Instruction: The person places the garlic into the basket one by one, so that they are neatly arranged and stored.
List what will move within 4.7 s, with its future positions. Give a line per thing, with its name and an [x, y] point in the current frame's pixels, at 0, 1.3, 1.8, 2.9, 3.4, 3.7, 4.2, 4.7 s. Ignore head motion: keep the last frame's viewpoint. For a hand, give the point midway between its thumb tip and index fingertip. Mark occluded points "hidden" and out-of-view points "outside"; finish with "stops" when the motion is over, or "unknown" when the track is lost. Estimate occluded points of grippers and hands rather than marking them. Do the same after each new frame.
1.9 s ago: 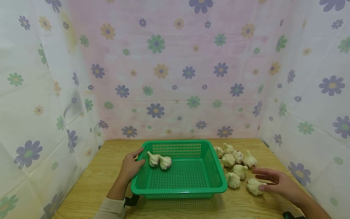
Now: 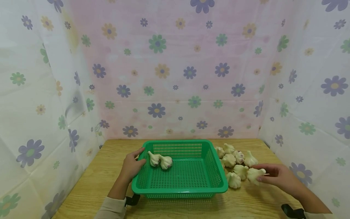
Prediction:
white garlic bulb: [255, 175] [240, 161] [232, 158] [217, 152] [210, 149] [205, 148] [199, 148] [193, 150]
right hand: [260, 172] [247, 159] [239, 156] [222, 151] [214, 148] [208, 146] [201, 146] [195, 147]

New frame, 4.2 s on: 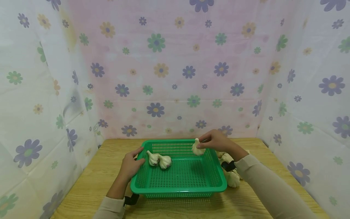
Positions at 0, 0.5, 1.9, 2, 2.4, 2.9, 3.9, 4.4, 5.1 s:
white garlic bulb: [198, 148] [192, 149] [180, 158] [180, 158] [179, 159] [178, 159] stops
right hand: [200, 146] [194, 146] [181, 155] [181, 155] [180, 155] [179, 155] [178, 158] stops

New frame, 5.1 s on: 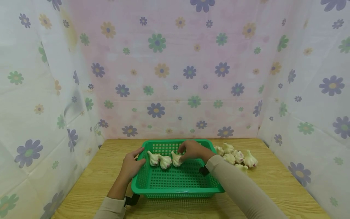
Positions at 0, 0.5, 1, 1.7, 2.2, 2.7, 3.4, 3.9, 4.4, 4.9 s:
right hand: [181, 158] [182, 153] [191, 147] [207, 147] [224, 149] [236, 155] [245, 162] [244, 165] [243, 168] [243, 168]

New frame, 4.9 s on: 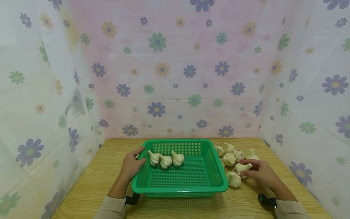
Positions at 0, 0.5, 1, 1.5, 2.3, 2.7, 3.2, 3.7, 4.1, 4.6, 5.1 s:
white garlic bulb: [242, 168] [242, 166] [243, 160] [240, 155] [234, 147] [230, 143] [221, 139] [214, 138] [207, 139] [199, 142] [195, 144]
right hand: [244, 168] [245, 165] [246, 159] [244, 154] [237, 145] [233, 141] [225, 138] [216, 137] [209, 139] [204, 144] [196, 145]

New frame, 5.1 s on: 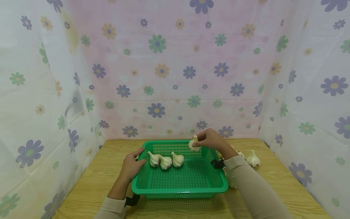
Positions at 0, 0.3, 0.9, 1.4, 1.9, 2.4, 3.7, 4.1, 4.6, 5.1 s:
white garlic bulb: [195, 145] [193, 147] [192, 151] [191, 156] [190, 158] stops
right hand: [196, 145] [196, 148] [199, 151] [197, 154] [196, 156] [191, 158] [192, 159] [192, 158] [193, 152] [204, 145]

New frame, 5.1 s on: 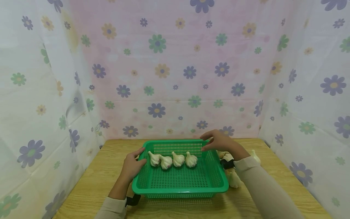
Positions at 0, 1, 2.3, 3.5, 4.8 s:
white garlic bulb: [234, 180] [234, 180] [234, 180] [234, 178] [235, 164]
right hand: [204, 144] [231, 148] [242, 169] [239, 175] [244, 163]

